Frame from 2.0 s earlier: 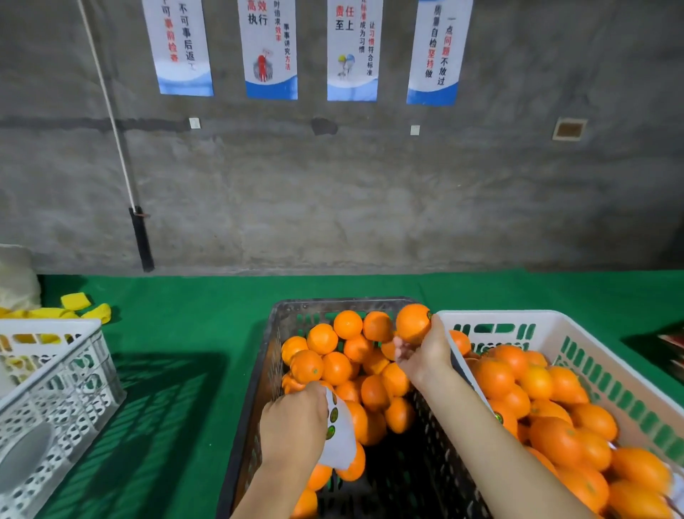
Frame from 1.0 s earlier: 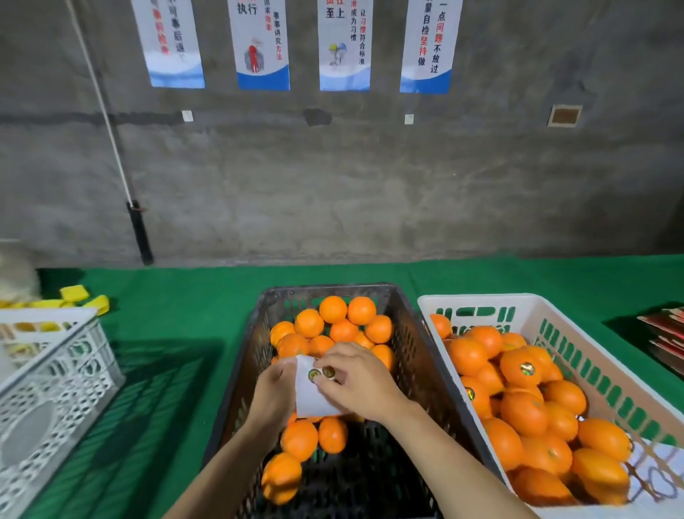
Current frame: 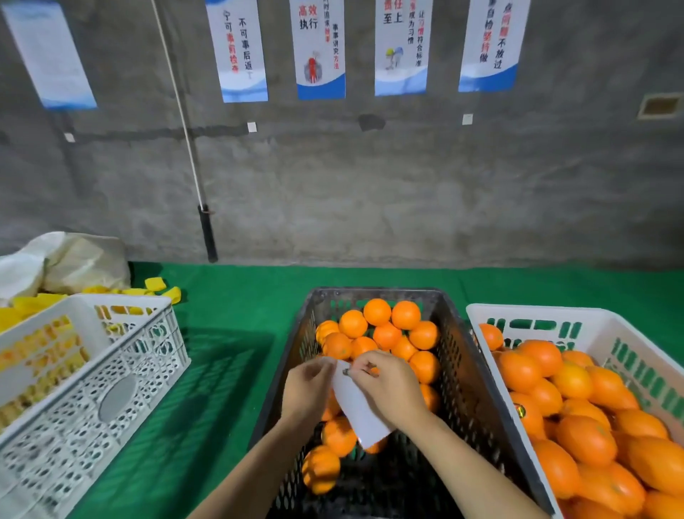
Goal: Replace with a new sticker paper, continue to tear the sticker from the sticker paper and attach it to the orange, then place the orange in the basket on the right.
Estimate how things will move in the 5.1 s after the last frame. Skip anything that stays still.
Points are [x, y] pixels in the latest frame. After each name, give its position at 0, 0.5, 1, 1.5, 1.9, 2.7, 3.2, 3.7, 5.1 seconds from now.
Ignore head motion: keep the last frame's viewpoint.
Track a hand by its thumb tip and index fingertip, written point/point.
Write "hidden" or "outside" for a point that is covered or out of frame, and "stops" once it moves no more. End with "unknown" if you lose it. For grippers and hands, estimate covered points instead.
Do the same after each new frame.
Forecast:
nearly empty white sticker sheet: [357, 405] [357, 365] [345, 344] [348, 352] [350, 354] [351, 354] [373, 394] [373, 416] [375, 425]
orange: hidden hidden [373, 400] [373, 400] [374, 401] [401, 348] [499, 333] [558, 419] [558, 419]
round holographic sticker: [348, 371] [365, 384] [379, 395] [378, 395] [379, 394] [410, 351] hidden hidden hidden
left hand: [332, 358]/[339, 375] [320, 332]/[327, 343] [319, 326]/[328, 327] [324, 332]/[337, 335] [327, 333]/[339, 336] [304, 335]/[311, 332] [338, 351]/[347, 362] [346, 358]/[357, 370] [365, 368]/[364, 376]
right hand: [351, 367]/[351, 376] [381, 401]/[379, 401] [387, 392]/[391, 397] [395, 397]/[388, 395] [376, 389]/[392, 394] [386, 350]/[403, 355] [510, 339]/[481, 338] [382, 357]/[374, 350] [370, 367]/[371, 382]

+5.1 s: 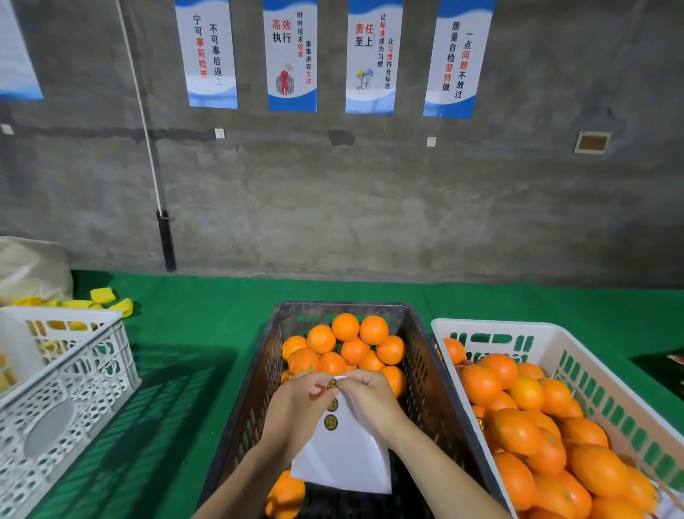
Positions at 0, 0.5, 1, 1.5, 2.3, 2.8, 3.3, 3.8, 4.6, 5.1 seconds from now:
nearly empty white sticker sheet: [342, 445] [344, 441] [343, 445] [336, 436] [333, 451] [345, 433] [337, 437] [320, 431] [309, 388] [324, 388]
orange: [305, 362] [305, 362] [305, 362] [305, 362] [305, 362] [305, 362] [305, 362] [303, 361] [352, 347] [472, 344]
round holographic sticker: [331, 383] [330, 386] [330, 384] [330, 379] [327, 384] [330, 367] [319, 366] [310, 364] [354, 338] [493, 357]
left hand: [333, 386]/[332, 394] [331, 391]/[326, 396] [333, 388]/[315, 405] [320, 382]/[313, 407] [323, 386]/[327, 399] [336, 385]/[317, 418] [330, 386]/[309, 415] [287, 342]/[297, 377] [276, 337]/[278, 353] [281, 349]/[292, 357]
right hand: [338, 385]/[338, 401] [331, 387]/[330, 405] [336, 382]/[329, 392] [338, 379]/[339, 397] [331, 383]/[325, 388] [332, 366]/[335, 380] unknown

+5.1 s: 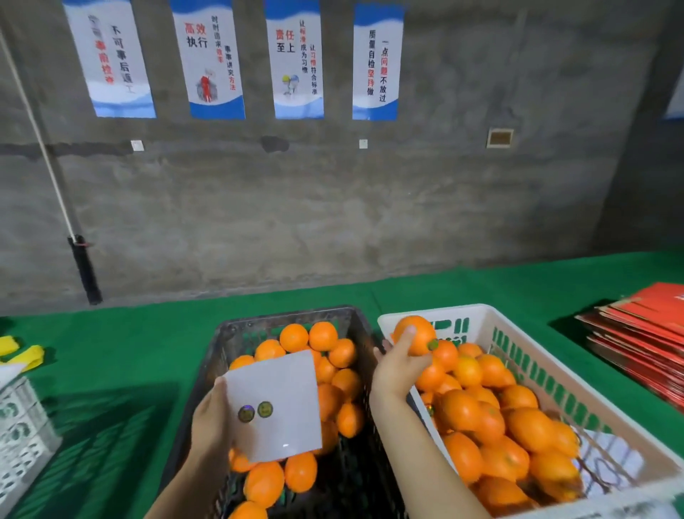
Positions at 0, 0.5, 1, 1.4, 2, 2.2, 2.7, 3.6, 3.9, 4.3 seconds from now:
nearly empty white sticker sheet: [274, 407] [276, 403] [252, 399] [259, 400] [234, 383] [228, 387] [235, 389] [242, 393] [244, 394] [237, 393]
orange: [414, 335] [506, 387] stops
orange: [300, 471] [300, 471] [300, 471] [300, 471] [300, 471] [300, 471] [300, 471] [300, 471] [302, 477] [304, 431]
round holographic sticker: [265, 409] [273, 402] [258, 402] [273, 393] [285, 378] [281, 433] [296, 466] [298, 465] [301, 477] hidden
round holographic sticker: [246, 413] [255, 409] [250, 395] [246, 385] [240, 369] [235, 383] [243, 392] [251, 395] [253, 395] [243, 389]
left hand: [221, 375]/[236, 380] [222, 374]/[244, 374] [242, 370]/[256, 387] [266, 387]/[237, 417] [219, 375]/[235, 390] [213, 386]/[227, 387] [225, 391]/[231, 398] [235, 392]/[237, 407] [234, 391]/[238, 406] [221, 392]/[229, 406]
right hand: [412, 330]/[424, 348] [300, 360]/[301, 351] [257, 413]/[257, 387] [268, 399]/[267, 382] [291, 379]/[287, 388] [287, 429]/[284, 440] [299, 457]/[298, 465] [298, 484]/[303, 443] [295, 494]/[308, 441] [293, 417]/[304, 438]

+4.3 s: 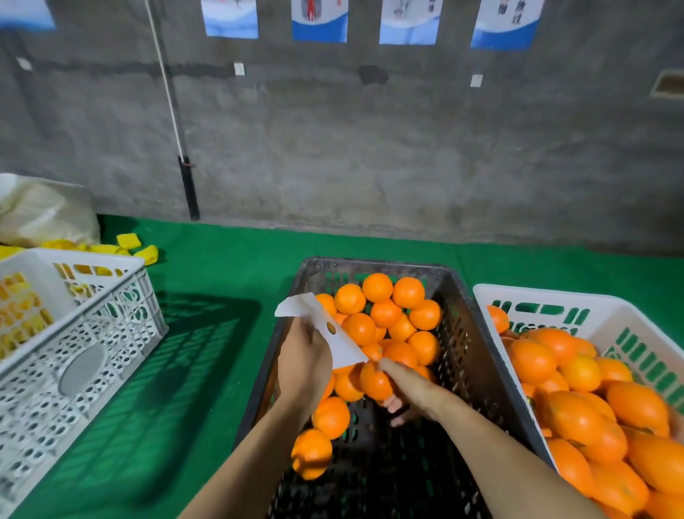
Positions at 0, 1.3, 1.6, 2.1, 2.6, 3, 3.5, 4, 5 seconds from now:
nearly empty white sticker sheet: [325, 330] [353, 339] [349, 336] [344, 348] [326, 331] [315, 328] [322, 326] [325, 323] [333, 324]
orange: [376, 380] [627, 404] stops
orange: [331, 417] [331, 417] [331, 417] [331, 417] [331, 417] [331, 417] [316, 432] [314, 446] [313, 460]
round holographic sticker: [331, 327] [360, 335] [365, 334] [361, 336] hidden hidden hidden [311, 440] [310, 461]
left hand: [310, 324]/[317, 341] [330, 334]/[341, 329] [332, 338]/[346, 331] [349, 328]/[352, 331] [324, 321]/[324, 329] [318, 319]/[315, 340] [324, 319]/[310, 344] [329, 319]/[326, 341] [339, 321]/[334, 343]
right hand: [373, 366]/[378, 388] [505, 306]/[482, 295] [357, 340]/[361, 319] [357, 338]/[368, 360] [365, 356]/[367, 365] [332, 420]/[327, 420] [311, 428]/[313, 426] [317, 432]/[312, 434] [310, 448]/[313, 430]

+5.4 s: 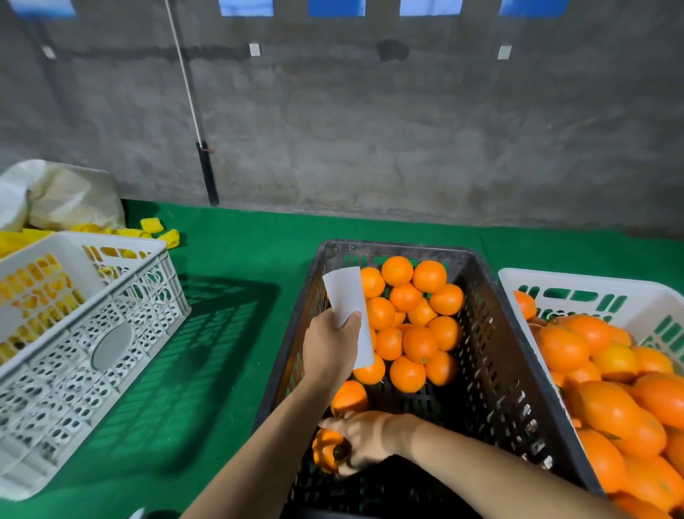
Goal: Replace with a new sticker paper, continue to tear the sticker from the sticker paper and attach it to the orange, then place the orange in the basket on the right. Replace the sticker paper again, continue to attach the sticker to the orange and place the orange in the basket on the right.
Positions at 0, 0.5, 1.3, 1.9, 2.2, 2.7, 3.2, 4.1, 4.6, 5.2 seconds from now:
nearly empty white sticker sheet: [351, 314] [341, 307] [355, 317] [383, 325] [399, 318] [561, 361] outside outside outside outside
orange: [330, 449] [355, 380] [570, 314] [619, 372] stops
round holographic sticker: [340, 452] [354, 392] hidden hidden hidden hidden hidden hidden hidden hidden
left hand: [355, 312]/[351, 332] [334, 302]/[338, 330] [355, 315]/[339, 338] [361, 323]/[367, 309] [370, 313]/[371, 306] [483, 331]/[506, 332] outside outside outside outside
right hand: [342, 469]/[319, 419] [347, 403]/[355, 361] [596, 315]/[529, 295] [428, 286]/[411, 291] [419, 304]/[416, 297] [636, 355]/[617, 350] outside outside outside outside

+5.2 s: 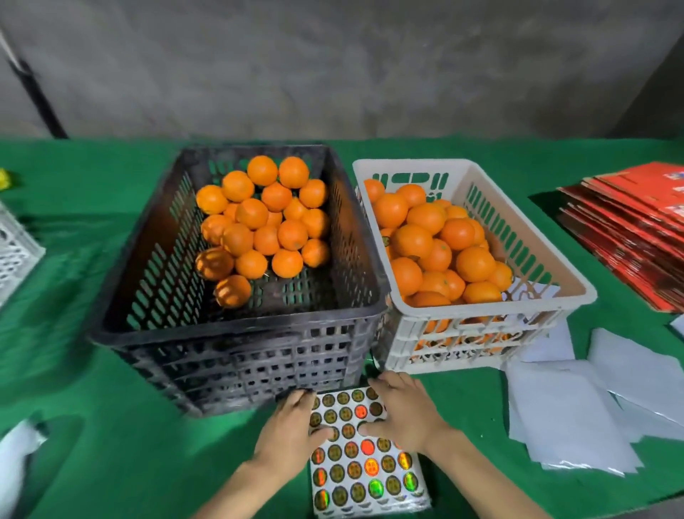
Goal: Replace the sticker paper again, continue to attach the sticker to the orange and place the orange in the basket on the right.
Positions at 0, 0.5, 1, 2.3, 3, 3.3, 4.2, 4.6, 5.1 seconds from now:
full sheet of holographic stickers: [361, 455] [362, 450] [357, 446] [322, 282] [237, 230] [239, 249] [215, 273] [217, 267] [231, 274]
round holographic sticker: hidden hidden hidden hidden hidden [250, 200] [237, 228] [295, 222] hidden
left hand: [334, 423]/[315, 384] [337, 421]/[317, 381] [324, 403]/[322, 396] [267, 206]/[248, 242] [231, 189]/[235, 210] [239, 201]/[237, 218] [226, 223]/[228, 234] [207, 216]/[206, 188] [241, 217]/[232, 200]
right hand: [360, 425]/[368, 375] [369, 397]/[368, 384] [365, 393]/[377, 394] [376, 216]/[366, 225] [252, 191]/[253, 187] [248, 209]/[250, 205] [242, 225]/[257, 244] [292, 216]/[298, 231] [300, 230]/[296, 231]

